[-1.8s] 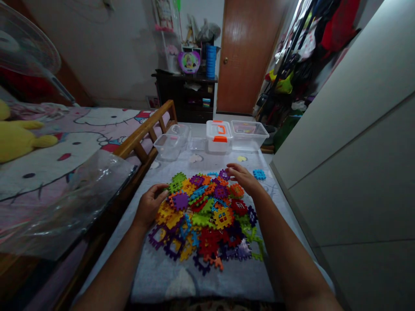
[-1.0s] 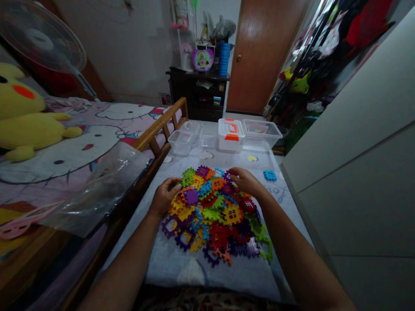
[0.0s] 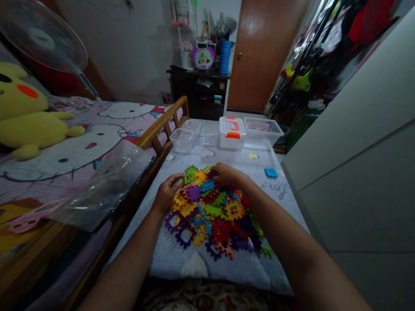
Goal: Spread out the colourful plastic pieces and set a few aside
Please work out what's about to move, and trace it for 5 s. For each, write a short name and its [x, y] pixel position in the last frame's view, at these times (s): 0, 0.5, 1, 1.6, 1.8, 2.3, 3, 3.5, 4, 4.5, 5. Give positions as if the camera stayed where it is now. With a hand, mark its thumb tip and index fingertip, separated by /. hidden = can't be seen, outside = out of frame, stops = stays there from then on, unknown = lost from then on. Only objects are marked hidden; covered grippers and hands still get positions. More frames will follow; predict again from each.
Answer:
left hand: [182, 181]/[185, 177] [183, 180]/[184, 178] [183, 180]/[184, 177] [191, 172]/[189, 169] [192, 175]/[192, 173] [185, 176]/[185, 174] [181, 176]/[182, 176] stops
right hand: [215, 179]/[210, 177] [238, 188]/[232, 184] [251, 185]/[246, 178] [249, 188]/[241, 187] [251, 185]/[245, 180] [256, 183]/[253, 178] [222, 184]/[220, 177] [233, 179]/[233, 179] [245, 179]/[245, 178] [221, 185]/[211, 182] [219, 188]/[216, 187]

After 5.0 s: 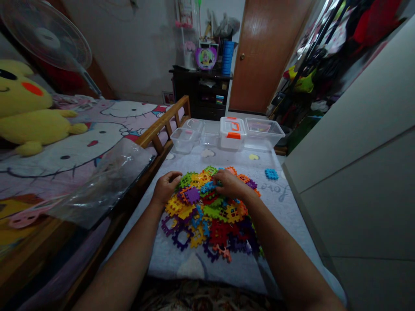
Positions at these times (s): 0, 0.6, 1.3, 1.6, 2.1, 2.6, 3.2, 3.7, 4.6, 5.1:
blue plastic gear tile: [207, 187] [205, 188] [203, 190] [203, 190] [234, 178] [233, 181] [236, 179] [235, 180] [253, 170] [251, 172]
right hand: [218, 188]/[215, 187] [212, 189]/[208, 183] [201, 193]/[210, 190] [205, 194]/[206, 187] [236, 184]/[234, 174] [237, 187]/[234, 179] [240, 183]/[236, 172] [237, 185]/[233, 177] [252, 175]/[254, 167] [257, 176]/[246, 168]

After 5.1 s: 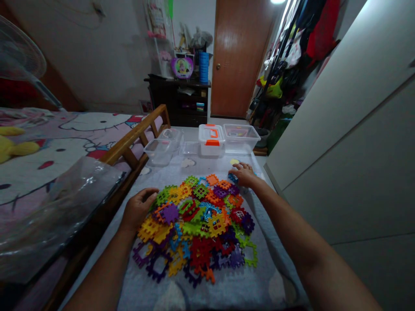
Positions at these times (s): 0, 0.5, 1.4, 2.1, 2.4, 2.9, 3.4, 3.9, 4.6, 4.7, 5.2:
blue plastic gear tile: [233, 178] [243, 169] [250, 176] stops
right hand: [239, 181]/[229, 174] [245, 176]/[242, 167] [256, 182]/[249, 172] [254, 183]/[248, 173] [254, 182]/[247, 171] [220, 185]/[219, 181] [229, 190]/[228, 182] [228, 185]/[227, 180] [232, 175]/[227, 172] [236, 179]/[231, 175] [218, 187]/[213, 188]

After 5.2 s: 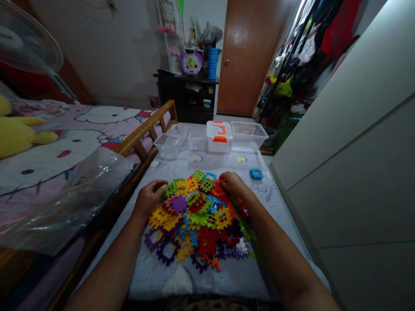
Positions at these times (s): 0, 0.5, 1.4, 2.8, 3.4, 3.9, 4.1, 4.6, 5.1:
solid orange plastic tile: [219, 183] [248, 188] [248, 192] [241, 173] stops
right hand: [224, 183]/[219, 184] [252, 187]/[250, 182] [243, 194]/[248, 184] [242, 177]/[241, 168] [244, 180]/[240, 174] [245, 184]/[238, 174] [247, 194]/[239, 182] [244, 198]/[240, 194] [230, 197]/[225, 184]

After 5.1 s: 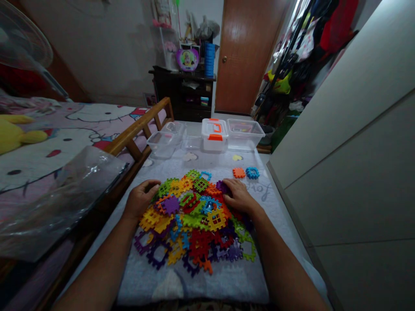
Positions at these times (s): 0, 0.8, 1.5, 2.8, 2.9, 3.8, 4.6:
purple plastic window tile: [222, 187] [227, 192] [227, 192] [227, 192] [227, 192] [227, 192] [229, 173]
dark purple plastic tile: [237, 185] [239, 184] [246, 181] [238, 190] [239, 190] [239, 190] hidden
right hand: [225, 196]/[220, 183] [239, 184]/[237, 184] [245, 179]/[243, 175] [237, 199]/[233, 184] [237, 199]/[233, 184] [236, 199]/[232, 185] [230, 180]/[227, 169]

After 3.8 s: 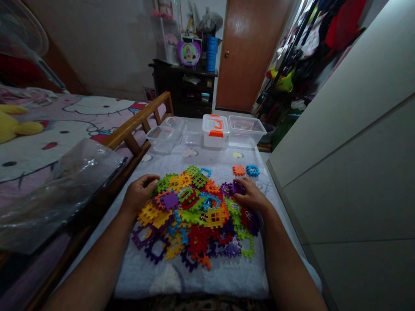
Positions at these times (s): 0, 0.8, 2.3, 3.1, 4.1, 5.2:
purple plastic window tile: [227, 189] [229, 170] [224, 170] stops
right hand: [236, 196]/[232, 182] [230, 177]/[227, 166] [240, 175]/[235, 163] [231, 176]/[228, 164] [212, 173]/[212, 162] [204, 191]/[195, 187]

